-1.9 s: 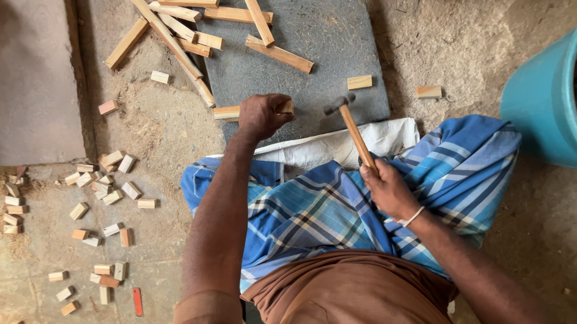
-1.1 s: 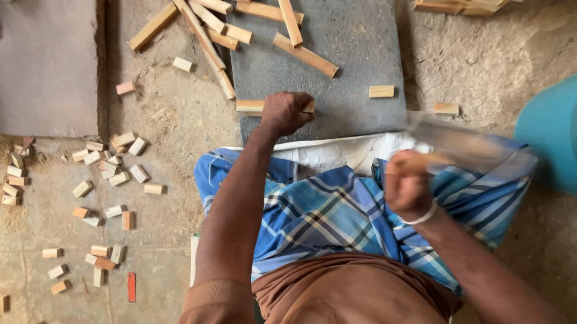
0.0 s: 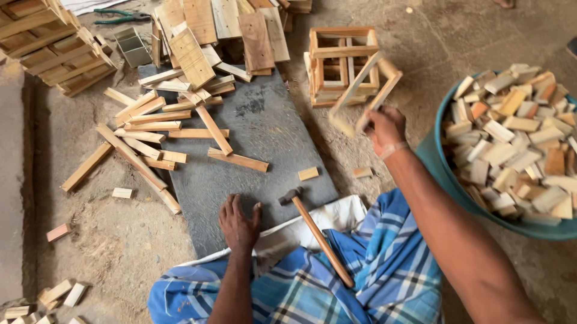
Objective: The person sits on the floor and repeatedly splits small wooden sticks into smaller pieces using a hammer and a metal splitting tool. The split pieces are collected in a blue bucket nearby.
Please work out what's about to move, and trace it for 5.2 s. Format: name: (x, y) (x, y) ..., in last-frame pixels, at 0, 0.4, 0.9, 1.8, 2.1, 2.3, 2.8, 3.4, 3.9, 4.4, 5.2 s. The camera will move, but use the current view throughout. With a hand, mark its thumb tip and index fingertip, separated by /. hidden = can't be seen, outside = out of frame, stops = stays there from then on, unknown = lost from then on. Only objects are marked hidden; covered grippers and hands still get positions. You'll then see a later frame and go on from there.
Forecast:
wooden-handled hammer: (317, 234) (317, 234) (317, 234) (317, 234) (317, 234) (317, 234) (317, 234) (317, 234) (317, 234) (307, 230) (266, 214)
wooden stick: (238, 160) (238, 160) (241, 199) (220, 236) (218, 236) (217, 236) (203, 233) (213, 211) (214, 229) (220, 229) (219, 227)
small pale wooden block: (308, 174) (308, 174) (308, 174) (282, 196) (275, 204) (272, 206) (273, 215) (271, 205) (253, 218) stops
left hand: (257, 205)/(237, 195) (263, 205)/(242, 196) (266, 206)/(254, 192) (182, 229)/(208, 211) (182, 228)/(208, 210) (180, 229)/(208, 210) (181, 225)/(199, 217) (228, 209)/(215, 196) (254, 222)/(247, 207) (255, 222)/(250, 208) (254, 218)/(249, 207)
right hand: (369, 109)/(371, 106) (290, 136)/(295, 129) (277, 211)/(269, 199) (292, 190)/(280, 190) (283, 198)/(272, 199) (280, 200)/(271, 203) (279, 205)/(280, 195) (277, 208)/(267, 195) (263, 215)/(254, 205) (316, 241)/(314, 222) (318, 231)/(325, 221)

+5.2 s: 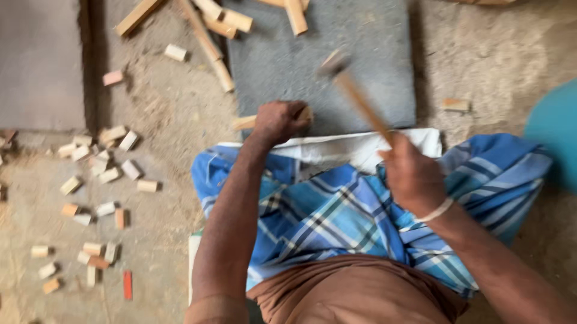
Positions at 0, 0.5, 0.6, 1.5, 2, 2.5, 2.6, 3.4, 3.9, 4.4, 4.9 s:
wooden-handled hammer: (365, 106) (368, 132) (385, 137) (380, 117) (380, 117) (392, 105) (400, 124) (398, 92) (389, 131) (391, 157) (392, 160)
wooden stick: (270, 119) (271, 118) (279, 87) (284, 115) (274, 108) (271, 118) (272, 118) (274, 116) (275, 116) (310, 114) (291, 101)
small pale wooden block: (306, 119) (288, 84) (284, 77) (318, 125) hidden hidden hidden hidden hidden (316, 118) (291, 73)
small orange-tinted wooden block: (456, 105) (456, 105) (456, 105) (434, 92) (317, 109) (309, 116) (310, 116) (310, 115) (312, 114) (321, 107) (319, 119)
left hand: (308, 120)/(306, 107) (306, 116)/(300, 106) (290, 96)/(278, 82) (317, 130)/(313, 114) (319, 116)/(314, 97) (311, 120)/(308, 106) (310, 119)/(307, 105) (313, 118)/(310, 103) (318, 119)/(311, 97) (319, 126)/(307, 104) (311, 125)/(307, 119)
right hand: (382, 154)/(395, 147) (380, 170)/(388, 172) (393, 162)/(398, 161) (423, 99)/(435, 90) (324, 118)/(323, 100) (360, 141)/(368, 116) (370, 158)/(376, 141) (387, 151)/(398, 143) (379, 168)/(387, 174) stops

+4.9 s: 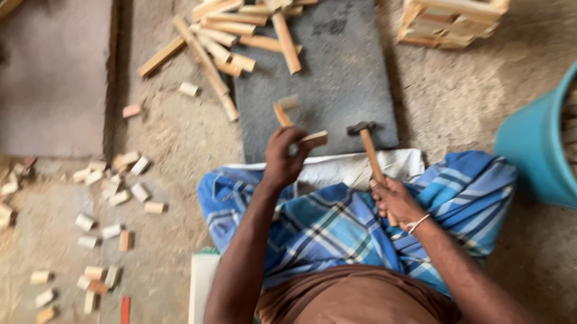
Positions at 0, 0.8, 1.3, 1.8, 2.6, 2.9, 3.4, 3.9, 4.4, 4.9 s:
wooden-handled hammer: (375, 166) (371, 163) (327, 148) (328, 145) (355, 166) (355, 166) (355, 166) (382, 152) (381, 141) (350, 140)
wooden stick: (288, 126) (293, 113) (293, 121) (293, 119) (288, 134) (290, 136) (276, 134) (276, 137) stops
small pale wooden block: (288, 103) (305, 124) (307, 126) (302, 128) (317, 121) (319, 126) (313, 125) (310, 131) hidden hidden
small orange-tinted wooden block: (314, 140) (305, 98) (308, 112) (306, 109) (256, 141) (257, 141) (249, 134) hidden hidden hidden
wooden stick: (287, 42) (287, 42) (287, 42) (287, 42) (287, 42) (287, 47) (306, 147) (279, 127) (282, 126) (277, 127)
left hand: (307, 147)/(303, 141) (294, 110)/(283, 90) (299, 127)/(293, 107) (300, 124)/(292, 107) (264, 147)/(257, 133) (263, 147)/(260, 135) (307, 133)/(301, 126) (311, 136)/(309, 115) (310, 135)/(305, 124) (312, 135)/(306, 125)
right hand: (372, 183)/(374, 190) (370, 181)/(372, 188) (336, 169)/(346, 166) (345, 168)/(353, 165) (300, 84)/(310, 64) (313, 70)/(314, 71) (338, 182)/(337, 169) (370, 179)/(379, 154) (368, 168)/(372, 177) (363, 171)/(375, 162)

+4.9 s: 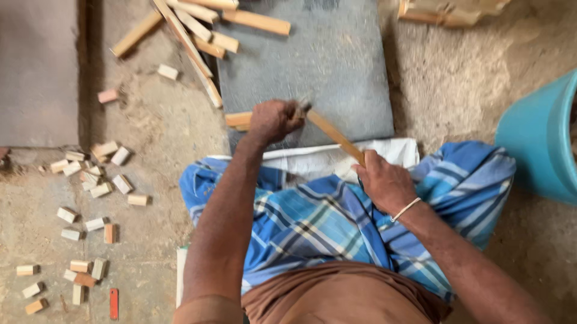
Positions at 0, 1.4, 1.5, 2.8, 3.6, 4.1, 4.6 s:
wooden-handled hammer: (337, 137) (365, 155) (367, 158) (402, 129) (357, 143) (369, 165) (369, 165)
wooden stick: (261, 126) (269, 127) (264, 133) (262, 132) (269, 132) outside hidden
wooden stick: (262, 117) (264, 119) (266, 126) (264, 125) (268, 127) outside hidden
left hand: (302, 123)/(297, 112) (280, 126)/(287, 105) (290, 132)/(293, 108) (300, 131)/(295, 118) (308, 127)/(303, 109) (306, 153)/(288, 136) (226, 69)/(196, 75)
right hand: (355, 164)/(368, 155) (359, 175)/(362, 186) (359, 175)/(361, 187) (374, 163)/(381, 155) (363, 168)/(370, 170) (487, 9)/(486, 8) (442, 44)/(455, 27)

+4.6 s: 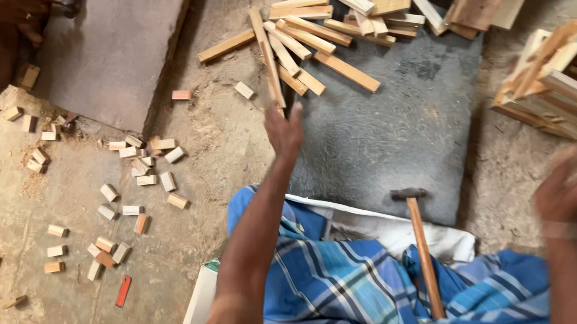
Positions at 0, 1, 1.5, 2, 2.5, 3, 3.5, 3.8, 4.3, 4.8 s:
reddish wooden stick: (274, 79) (357, 151) (357, 186) (348, 176) (324, 174) (328, 179) (323, 176) (310, 171) (308, 171) (312, 182)
bunch of small wooden blocks: hidden hidden hidden outside (417, 149) (419, 149) (429, 155) stops
small tan wooden block: hidden hidden hidden hidden hidden hidden (431, 131) (397, 166) (358, 188) (343, 185)
left hand: (300, 102)/(268, 99) (326, 156)/(326, 152) (344, 189)/(347, 177) (333, 181)/(333, 175) (305, 176)/(308, 173) (312, 182)/(315, 179) (348, 180)/(349, 169) (314, 160)/(303, 143) (338, 167)/(333, 146) (347, 195)/(345, 177)
right hand: (540, 156)/(561, 144) outside unknown

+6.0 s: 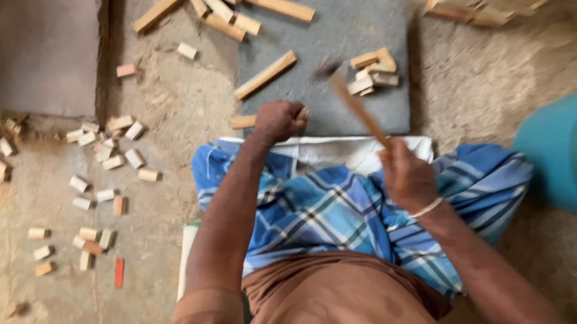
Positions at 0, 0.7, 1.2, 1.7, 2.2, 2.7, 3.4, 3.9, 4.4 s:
wooden-handled hammer: (362, 112) (373, 164) (373, 164) (373, 164) (373, 164) (366, 159) (397, 104) (373, 135) (387, 163)
reddish wooden stick: (268, 119) (282, 116) (281, 120) (272, 109) (272, 117) (272, 118) (274, 116) (281, 115) (302, 121)
small tan wooden block: (302, 118) (247, 94) (251, 112) hidden hidden hidden hidden (251, 104) (269, 125)
small whitish wooden block: (360, 86) (360, 86) (342, 91) (324, 101) (312, 118) (307, 118) (307, 118) (318, 93) (329, 113)
left hand: (304, 121)/(302, 115) (262, 96)/(247, 85) (295, 126)/(295, 110) (304, 110)/(303, 85) (311, 122)/(310, 108) (310, 124)/(307, 107) (311, 121)/(310, 107) (321, 135)/(319, 108) (304, 127)/(305, 117)
right hand: (381, 156)/(391, 147) (381, 135)/(383, 122) (347, 91)/(341, 80) (333, 109)/(319, 99) (323, 126)/(317, 108) (361, 176)/(358, 180) (387, 153)/(400, 140) (382, 160)/(392, 148) (303, 71)/(297, 54)

